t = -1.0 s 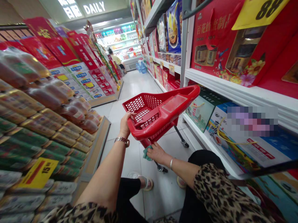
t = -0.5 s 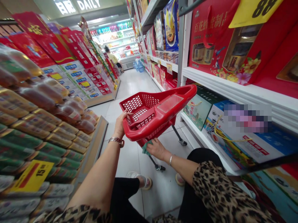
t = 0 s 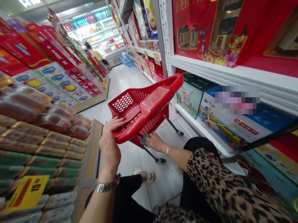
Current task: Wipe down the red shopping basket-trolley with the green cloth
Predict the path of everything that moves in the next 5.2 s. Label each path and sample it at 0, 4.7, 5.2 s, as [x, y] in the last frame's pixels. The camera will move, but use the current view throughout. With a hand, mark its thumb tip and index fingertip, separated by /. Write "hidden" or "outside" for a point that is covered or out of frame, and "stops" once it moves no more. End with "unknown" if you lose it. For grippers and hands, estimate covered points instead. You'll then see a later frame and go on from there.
green cloth: [145, 140] [138, 114] [121, 113]
right hand: [146, 142]/[147, 144] [141, 116]/[136, 118] [130, 117]/[120, 111]

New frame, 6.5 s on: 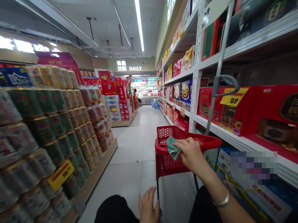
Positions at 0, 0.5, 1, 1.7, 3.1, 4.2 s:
red shopping basket-trolley: [176, 151] [173, 149] [175, 151] [174, 151] [155, 154] [154, 154]
green cloth: [173, 147] [160, 147] [172, 151] [174, 143] [173, 147] [169, 122]
left hand: [156, 201]/[159, 188] outside/[164, 218] unknown
right hand: [181, 150]/[170, 146] [168, 149]/[160, 145] [180, 153]/[170, 147] [181, 145]/[171, 140] [182, 150]/[173, 146] [179, 131]/[166, 122]

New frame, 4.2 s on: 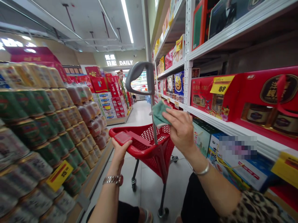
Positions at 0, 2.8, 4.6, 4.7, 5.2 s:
red shopping basket-trolley: [150, 146] [163, 145] [163, 144] stops
green cloth: [160, 114] [156, 144] [163, 139] [162, 140] [165, 140]
left hand: [130, 139]/[116, 134] [132, 141]/[128, 137] [132, 139]/[128, 134] stops
right hand: [170, 122]/[158, 114] [162, 151]/[155, 141] [167, 145]/[161, 139] [167, 145]/[161, 140] [170, 147]/[164, 139]

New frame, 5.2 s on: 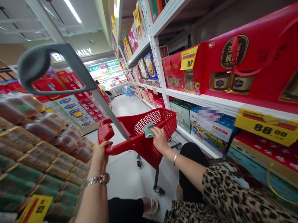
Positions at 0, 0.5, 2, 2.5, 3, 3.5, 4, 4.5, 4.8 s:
red shopping basket-trolley: [147, 133] [146, 133] [145, 138] [147, 137] [147, 140] [143, 140] [143, 141] [147, 138] [146, 136]
green cloth: [149, 130] [150, 151] [143, 131] [125, 139] [138, 138] [172, 123] [149, 133] [117, 154] [112, 159]
left hand: [110, 141]/[105, 138] [111, 141]/[105, 137] [105, 142]/[109, 138] [103, 143]/[108, 142] [94, 146]/[98, 147] [95, 146]/[98, 147] [97, 145]/[101, 146] stops
right hand: [155, 135]/[148, 129] [157, 155]/[149, 153] [150, 133]/[142, 131] [132, 140]/[124, 137] [145, 140]/[136, 137] [178, 127]/[171, 122] [156, 135]/[147, 132] [122, 156]/[114, 159] [116, 164]/[109, 167]

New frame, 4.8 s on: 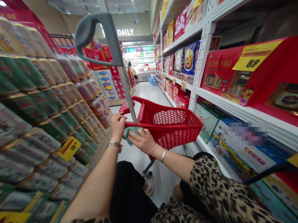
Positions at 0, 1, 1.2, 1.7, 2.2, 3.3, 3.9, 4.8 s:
green cloth: [131, 134] [192, 131] [201, 128] [185, 130] [144, 149] [205, 130] [175, 132] [175, 143]
right hand: [133, 140]/[127, 139] [197, 134]/[191, 131] [208, 132]/[202, 127] [190, 135]/[185, 129] [147, 150]/[143, 150] [211, 133]/[207, 129] [180, 137]/[175, 131] [179, 145]/[174, 144]

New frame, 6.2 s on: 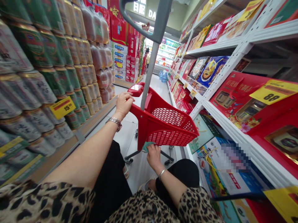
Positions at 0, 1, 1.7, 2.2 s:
red shopping basket-trolley: [163, 123] [163, 123] [158, 123] [150, 120]
green cloth: [148, 147] [195, 145] [181, 129] [162, 125]
left hand: [131, 100]/[134, 102] [131, 99]/[134, 101] [128, 96]/[132, 97] [122, 99]/[115, 100]
right hand: [150, 152]/[146, 150] [199, 149]/[196, 143] [186, 131]/[180, 126] [166, 127]/[162, 124]

